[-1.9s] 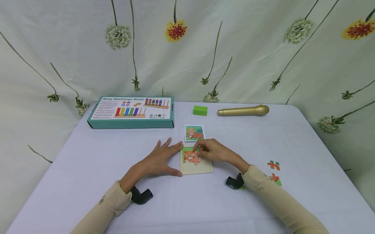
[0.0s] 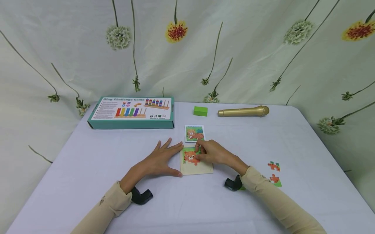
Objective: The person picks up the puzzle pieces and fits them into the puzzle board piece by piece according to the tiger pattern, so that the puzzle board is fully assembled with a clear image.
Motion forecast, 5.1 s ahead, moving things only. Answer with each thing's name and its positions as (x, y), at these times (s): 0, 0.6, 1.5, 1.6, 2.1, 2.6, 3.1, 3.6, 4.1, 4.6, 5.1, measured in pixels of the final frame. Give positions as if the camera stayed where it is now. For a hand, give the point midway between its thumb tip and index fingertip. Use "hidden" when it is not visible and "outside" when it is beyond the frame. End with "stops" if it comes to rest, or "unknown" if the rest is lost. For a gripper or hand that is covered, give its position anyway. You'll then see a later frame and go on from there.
right hand: (189, 155) (188, 156) (192, 155) (196, 155) (221, 153) (246, 154) (261, 157) (266, 162) (264, 164) (263, 163) (260, 159)

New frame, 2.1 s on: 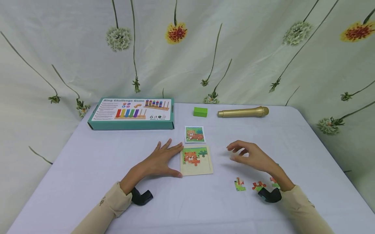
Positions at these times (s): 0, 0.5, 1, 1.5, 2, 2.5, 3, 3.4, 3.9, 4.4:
orange and teal puzzle piece: (274, 166) (274, 166) (274, 166) (273, 166) (273, 164) (273, 163) (271, 161) (261, 156) (246, 153) (229, 154)
right hand: (221, 154) (245, 154) (261, 158) (266, 162) (264, 164) (263, 163) (260, 160) (252, 156) (238, 153) (223, 154)

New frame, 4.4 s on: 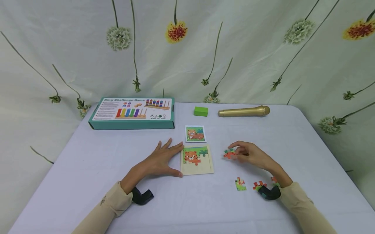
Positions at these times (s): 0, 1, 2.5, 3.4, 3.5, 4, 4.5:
orange and teal puzzle piece: (230, 154) (210, 156) (204, 159) stops
right hand: (224, 153) (204, 154) (199, 158) (199, 159) (200, 159) (215, 163) (230, 172)

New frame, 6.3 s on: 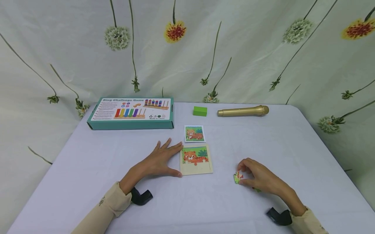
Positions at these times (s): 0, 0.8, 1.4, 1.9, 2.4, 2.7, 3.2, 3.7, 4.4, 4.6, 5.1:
light green tiger paw puzzle piece: (238, 177) (237, 177) (222, 171) (204, 167) (193, 166) (188, 166) stops
right hand: (231, 177) (227, 173) (214, 167) (196, 163) (186, 162) (182, 162) stops

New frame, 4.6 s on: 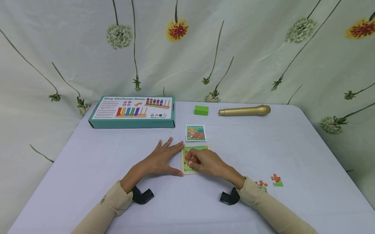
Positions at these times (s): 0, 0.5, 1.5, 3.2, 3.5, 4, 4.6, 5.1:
wide orange and green puzzle piece: (262, 185) (262, 185) (262, 185) (258, 183) (258, 183) (253, 181) (248, 178) (241, 173)
right hand: (182, 163) (183, 162) (229, 163) (250, 184) (250, 184) (245, 181) (239, 177) (233, 171)

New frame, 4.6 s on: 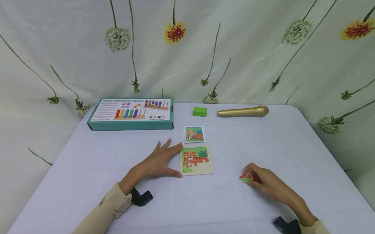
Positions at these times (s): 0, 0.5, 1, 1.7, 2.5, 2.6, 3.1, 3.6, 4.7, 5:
wide orange and green puzzle piece: (247, 178) (239, 173) (231, 171) (213, 169) (198, 167) stops
right hand: (238, 178) (232, 172) (225, 169) (208, 168) (192, 166) (191, 166) (190, 165) (191, 166) (194, 169) (199, 171)

